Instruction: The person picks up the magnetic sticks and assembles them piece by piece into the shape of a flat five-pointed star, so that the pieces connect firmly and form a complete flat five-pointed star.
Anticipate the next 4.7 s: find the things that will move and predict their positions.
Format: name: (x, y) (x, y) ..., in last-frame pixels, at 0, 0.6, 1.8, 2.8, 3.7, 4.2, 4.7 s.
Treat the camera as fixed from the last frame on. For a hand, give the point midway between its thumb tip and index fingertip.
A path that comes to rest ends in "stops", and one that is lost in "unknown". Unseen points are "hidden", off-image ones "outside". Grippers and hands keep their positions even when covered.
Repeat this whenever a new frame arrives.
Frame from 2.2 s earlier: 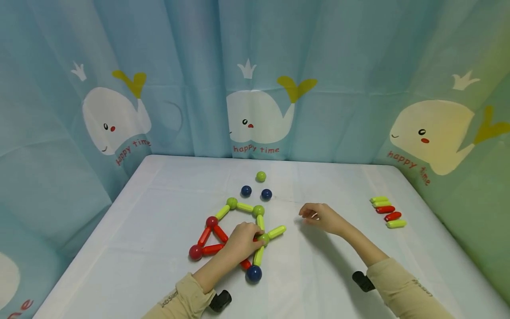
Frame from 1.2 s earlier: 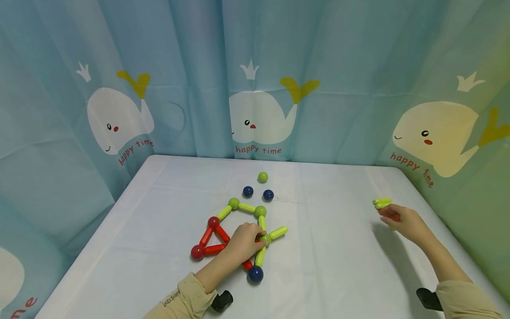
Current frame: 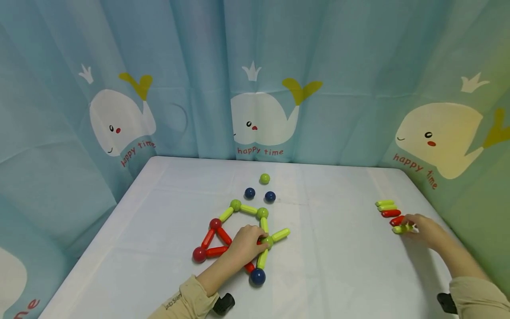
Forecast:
lime green magnetic stick: (402, 229) (395, 231) (331, 215) (290, 211) (275, 215) stops
right hand: (414, 232) (403, 233) (340, 217) (298, 213) (285, 216) (285, 217) (283, 200)

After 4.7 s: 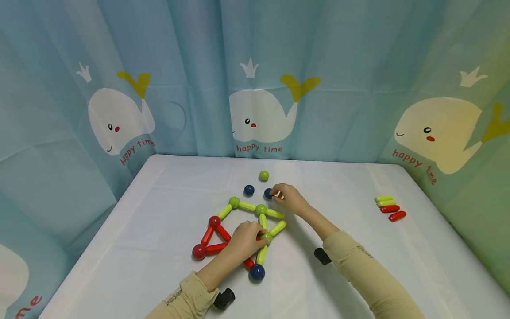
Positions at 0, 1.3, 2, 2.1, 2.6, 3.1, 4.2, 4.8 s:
red and green magnetic star assembly: (236, 233) (236, 233) (236, 233) (236, 233) (236, 233) (238, 233) (244, 237) (252, 233)
lime green magnetic stick: (274, 214) (274, 214) (274, 214) (274, 214) (274, 214) (274, 214) (281, 223) (291, 241)
dark blue magnetic ball: (269, 194) (278, 196) (290, 204) (291, 205) (292, 210) (289, 217) (296, 229) (299, 257)
left hand: (277, 240) (276, 241) (276, 242) (276, 242) (276, 243) (276, 243) (282, 252) (273, 255)
right hand: (282, 197) (284, 198) (298, 205) (299, 205) (300, 211) (297, 219) (304, 234) (312, 257)

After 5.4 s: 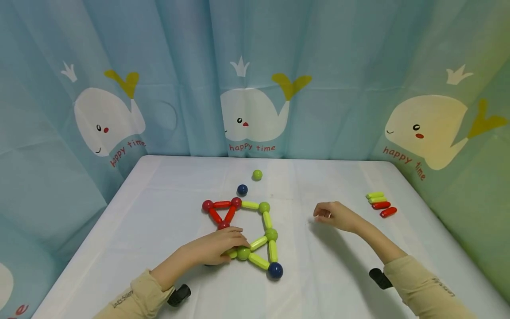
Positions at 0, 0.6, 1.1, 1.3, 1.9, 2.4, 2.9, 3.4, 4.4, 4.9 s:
lime green magnetic stick: (273, 252) (258, 256) stops
dark blue magnetic ball: (275, 270) (254, 275) stops
lime green magnetic stick: (377, 200) (377, 200) (377, 200) (377, 200) (373, 200) (372, 199) (370, 199) (365, 196) (338, 199) (324, 205)
left hand: (250, 254) (235, 246) (254, 246) (261, 245) (274, 239) stops
right hand: (325, 219) (359, 205) (381, 201) (387, 202) (387, 199) (383, 200) (380, 200) (376, 197) (347, 199) (332, 206)

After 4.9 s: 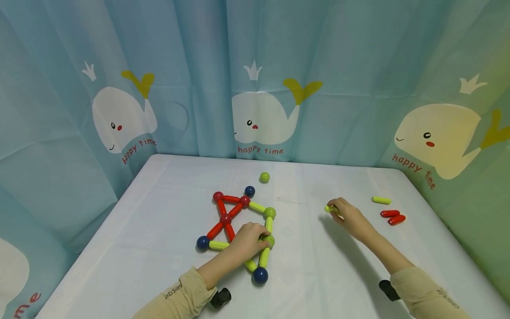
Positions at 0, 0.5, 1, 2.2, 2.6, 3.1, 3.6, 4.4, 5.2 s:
lime green magnetic stick: (331, 209) (318, 215) (303, 222) (282, 234) stops
right hand: (339, 211) (322, 217) (309, 224) (289, 237) (291, 236) (314, 222) (343, 210) (384, 200) (390, 202)

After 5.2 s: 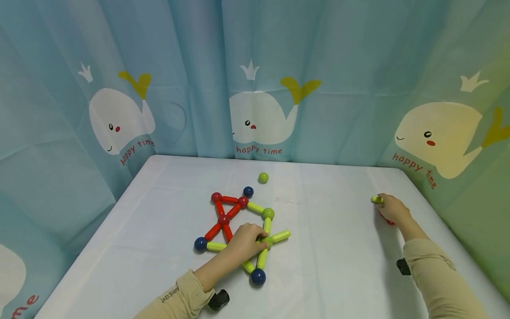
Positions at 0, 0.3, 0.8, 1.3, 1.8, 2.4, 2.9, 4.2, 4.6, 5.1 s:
lime green magnetic stick: (378, 200) (372, 201) (361, 199) (351, 200) (340, 201) (318, 205) (300, 208) (279, 218) stops
right hand: (390, 202) (385, 202) (375, 200) (361, 200) (351, 202) (329, 205) (310, 208) (290, 219) (289, 220) (285, 195)

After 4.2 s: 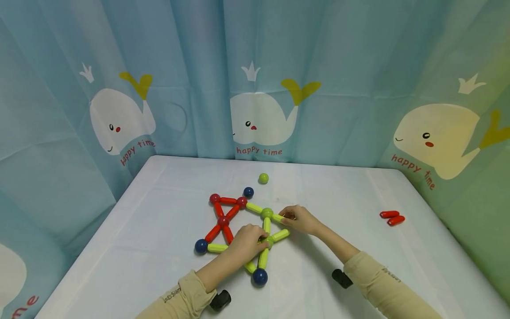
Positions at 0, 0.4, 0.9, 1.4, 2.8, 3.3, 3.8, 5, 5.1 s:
green magnetic ball: (264, 178) (264, 178) (264, 178) (264, 178) (270, 182) (271, 179) (274, 177) (292, 188) (292, 192)
right hand: (290, 219) (289, 220) (285, 196) (277, 184) (278, 184) (279, 179) (281, 176) (300, 187) (301, 190)

